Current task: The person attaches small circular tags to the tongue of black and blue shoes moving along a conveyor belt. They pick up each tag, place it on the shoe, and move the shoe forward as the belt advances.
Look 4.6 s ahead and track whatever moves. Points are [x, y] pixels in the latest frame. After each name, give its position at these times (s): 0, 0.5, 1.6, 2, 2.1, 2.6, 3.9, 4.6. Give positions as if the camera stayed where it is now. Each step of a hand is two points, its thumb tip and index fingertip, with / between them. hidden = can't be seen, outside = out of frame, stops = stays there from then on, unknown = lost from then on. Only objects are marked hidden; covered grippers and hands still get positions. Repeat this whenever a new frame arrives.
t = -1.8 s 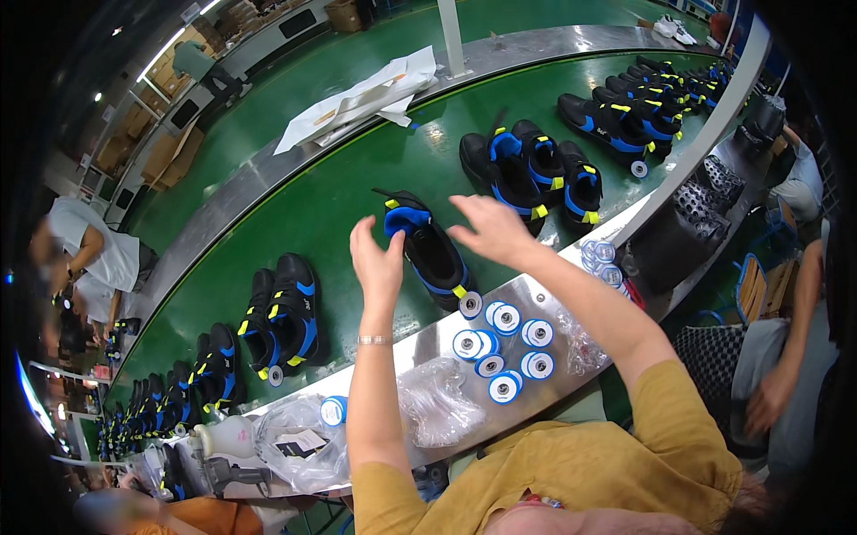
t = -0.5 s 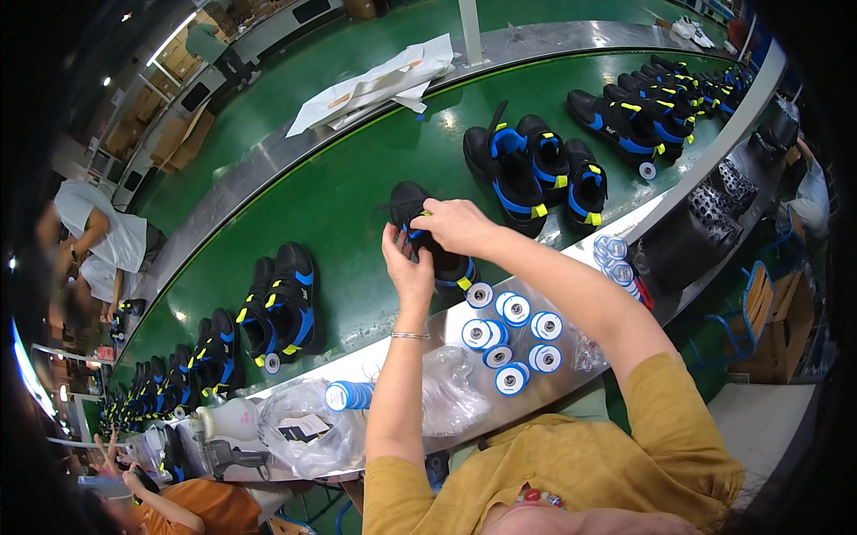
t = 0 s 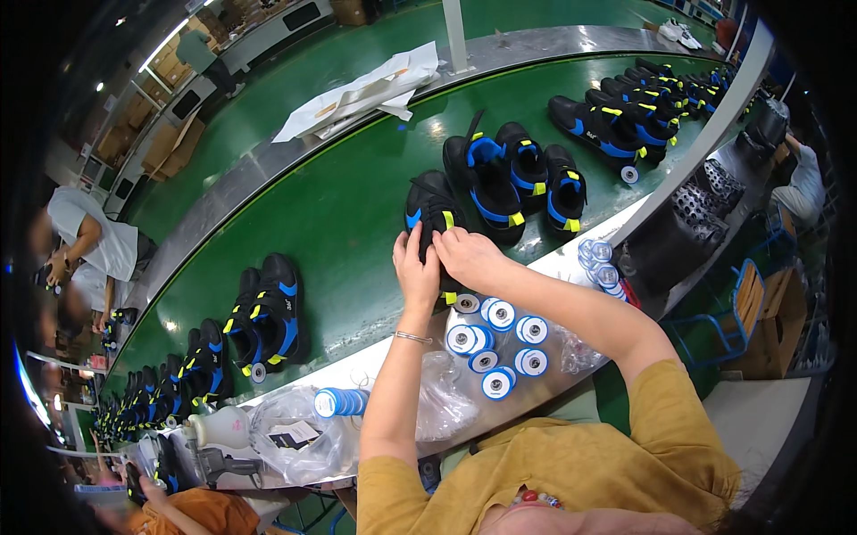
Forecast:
black and blue shoe: [433, 225] [440, 227] [435, 227] [390, 240] [381, 243] [362, 252] stops
black and blue shoe: [483, 185] [483, 185] [483, 185] [476, 186] [468, 204] [446, 226] [437, 238] [431, 237]
round blue and white tag: [466, 304] [469, 302] [468, 313] [415, 306] [399, 300] hidden hidden hidden
left hand: [429, 245]/[417, 225] [449, 249]/[434, 224] [447, 259]/[432, 235] [369, 258]/[359, 250] [359, 258]/[350, 252] [424, 231]/[409, 212] [421, 248]/[413, 238] [422, 241]/[424, 232]
right hand: [448, 257]/[440, 241] [465, 214]/[457, 203] [471, 237]/[447, 226] [474, 239]/[467, 232] [464, 257]/[458, 253] [458, 219]/[453, 199] [432, 231]/[427, 221] [448, 184]/[450, 189]

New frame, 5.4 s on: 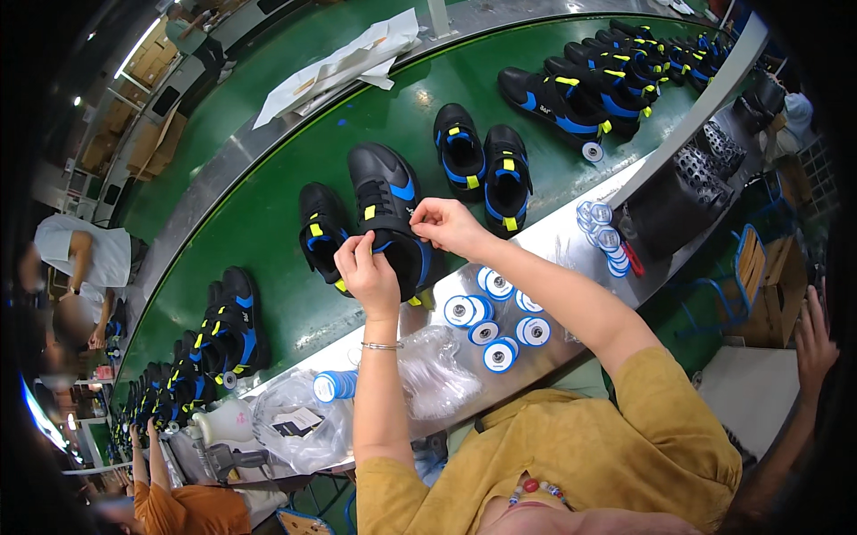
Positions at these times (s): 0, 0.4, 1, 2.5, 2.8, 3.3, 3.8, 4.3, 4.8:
black and blue shoe: [391, 221] [401, 226] [413, 224] stops
round blue and white tag: hidden [503, 280] [503, 280] [521, 264] [525, 257] [527, 254] [532, 261] [536, 261] [531, 238]
left hand: [373, 250]/[370, 234] [384, 228]/[376, 213] [566, 291]/[567, 273] [510, 260]/[503, 254] [519, 257]/[510, 258] [517, 254]/[510, 252] [515, 243]/[520, 251] [499, 240]/[502, 244] [522, 190]/[499, 168]
right hand: [414, 229]/[416, 228] [526, 223]/[523, 223] [534, 214]/[531, 210] [548, 251]/[547, 251] [530, 252]/[533, 254] [527, 245]/[531, 248] [521, 245]/[521, 246] [513, 248]/[514, 249] [534, 212]/[534, 214]

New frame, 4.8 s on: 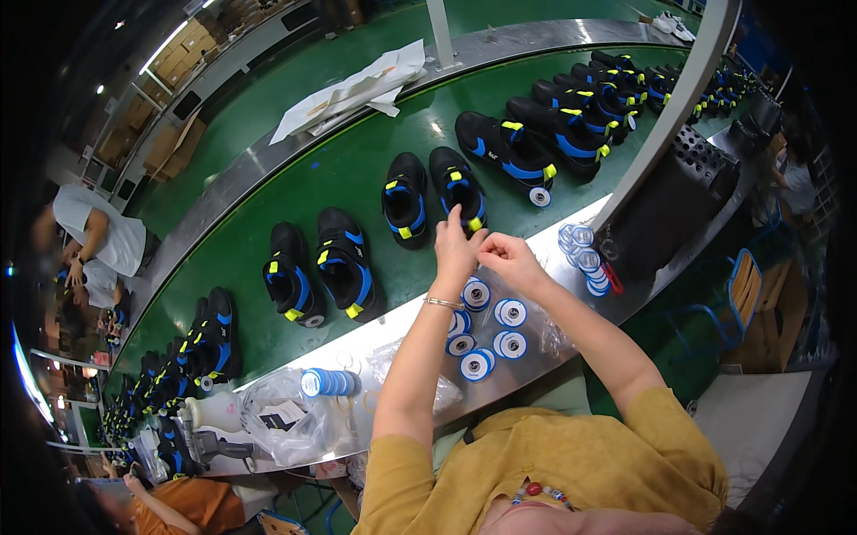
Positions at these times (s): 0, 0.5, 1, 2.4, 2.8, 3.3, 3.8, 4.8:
black and blue shoe: [404, 199] [420, 216] [419, 224] [435, 213] stops
round blue and white tag: [468, 283] [467, 261] [466, 239] [437, 268] [440, 269] [439, 272] [446, 270] [447, 269]
left hand: [478, 231]/[456, 208] [439, 255]/[424, 243] [428, 263]/[429, 262] [408, 258]/[407, 241] [418, 263]/[408, 240] [417, 263]/[407, 243] [428, 273]/[427, 262] [546, 300]/[548, 285]
right hand: [480, 255]/[481, 257] [471, 253]/[473, 252] [460, 261]/[458, 258] [416, 255]/[416, 249] [413, 268]/[413, 257] [418, 272]/[424, 265] [455, 261]/[455, 258] [544, 271]/[542, 263]

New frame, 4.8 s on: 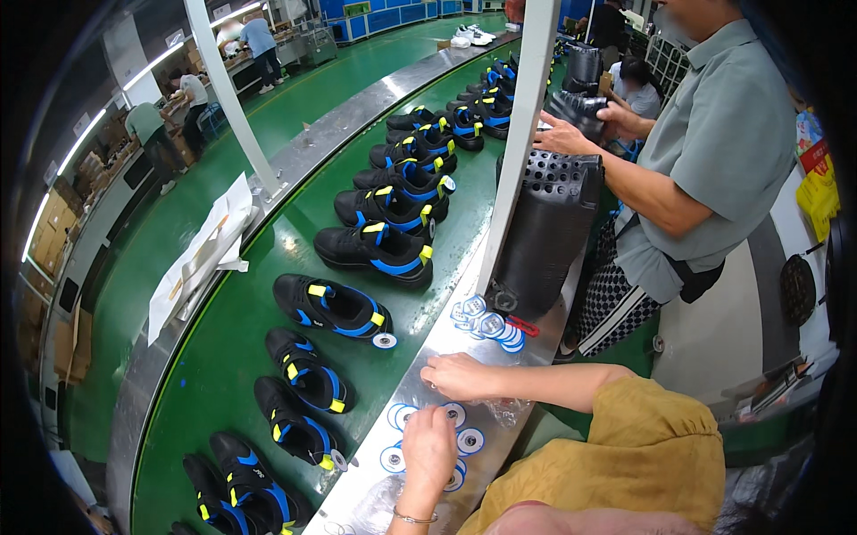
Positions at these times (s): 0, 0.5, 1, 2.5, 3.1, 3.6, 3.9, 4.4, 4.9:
round blue and white tag: hidden [435, 394] [435, 394] [435, 394] [435, 394] [435, 394] [445, 377] [446, 372] [446, 363]
small clear plastic bag: [503, 408] [503, 408] [511, 391] [507, 389] [515, 376] stops
left hand: [450, 424]/[444, 411] [479, 417]/[474, 398] [486, 394]/[480, 372] [495, 391]/[487, 372] [492, 399]/[487, 382] [422, 394]/[411, 387] [431, 382]/[414, 377] [426, 377]/[417, 376] [436, 375]/[430, 377]
right hand: [437, 385]/[432, 378] [459, 379]/[452, 368] [457, 361]/[452, 359] [444, 319]/[443, 319] [471, 315]/[469, 316] [470, 352]/[469, 354] [482, 343]/[482, 347] [456, 366]/[457, 366] [448, 366]/[448, 366]

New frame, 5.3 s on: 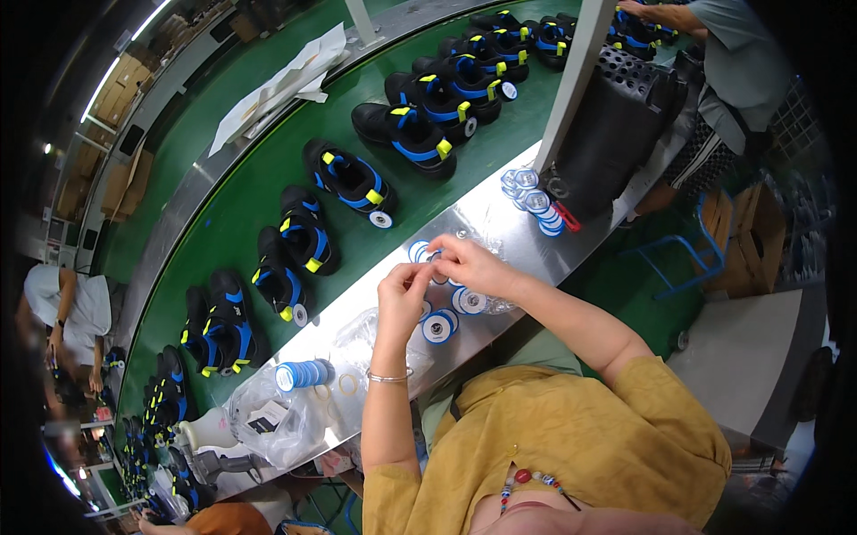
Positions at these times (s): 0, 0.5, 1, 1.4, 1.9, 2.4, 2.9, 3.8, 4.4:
round blue and white tag: [437, 272] [466, 307] [517, 251] [546, 218] stops
small clear plastic bag: [495, 297] [495, 297] [495, 297] [495, 297] [594, 238] [588, 259] [687, 283] hidden hidden
bunch of clear plastic fasteners: hidden [415, 292] [437, 231] [477, 203] [492, 199] [462, 191] [611, 298] [812, 251] hidden
left hand: [430, 268]/[430, 272] [417, 273]/[421, 282] [413, 216]/[425, 226] [470, 186]/[474, 199] [494, 186]/[488, 194] [469, 183]/[495, 187] [638, 263]/[635, 269] [823, 261]/[819, 259] unknown
right hand: [434, 264]/[433, 260] [458, 308]/[461, 302] [512, 251]/[515, 238] [540, 247]/[544, 232] [572, 234]/[570, 223] [565, 261]/[557, 238] [652, 252]/[655, 244] unknown

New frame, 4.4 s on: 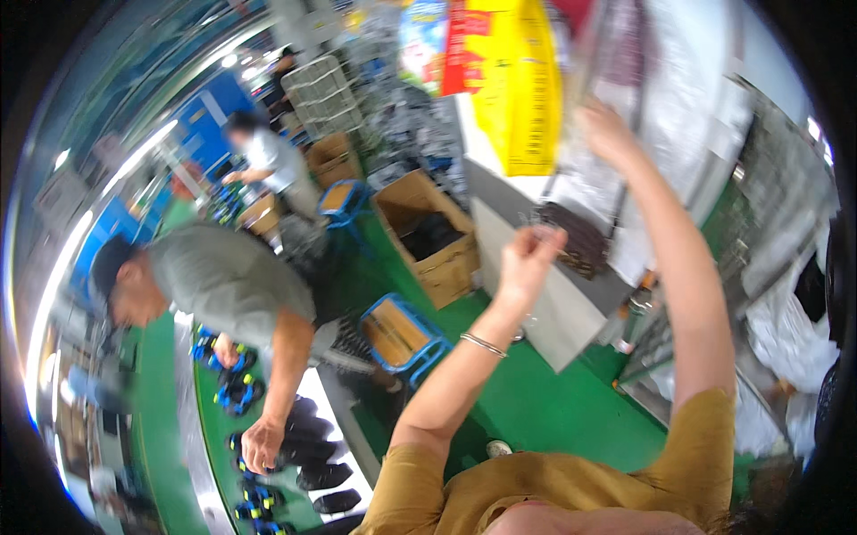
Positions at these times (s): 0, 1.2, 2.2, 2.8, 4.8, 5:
bunch of clear plastic fasteners: [538, 238] outside outside outside outside outside
left hand: [551, 232]/[549, 233] outside outside outside outside outside
right hand: [572, 122]/[573, 116] outside outside outside outside outside

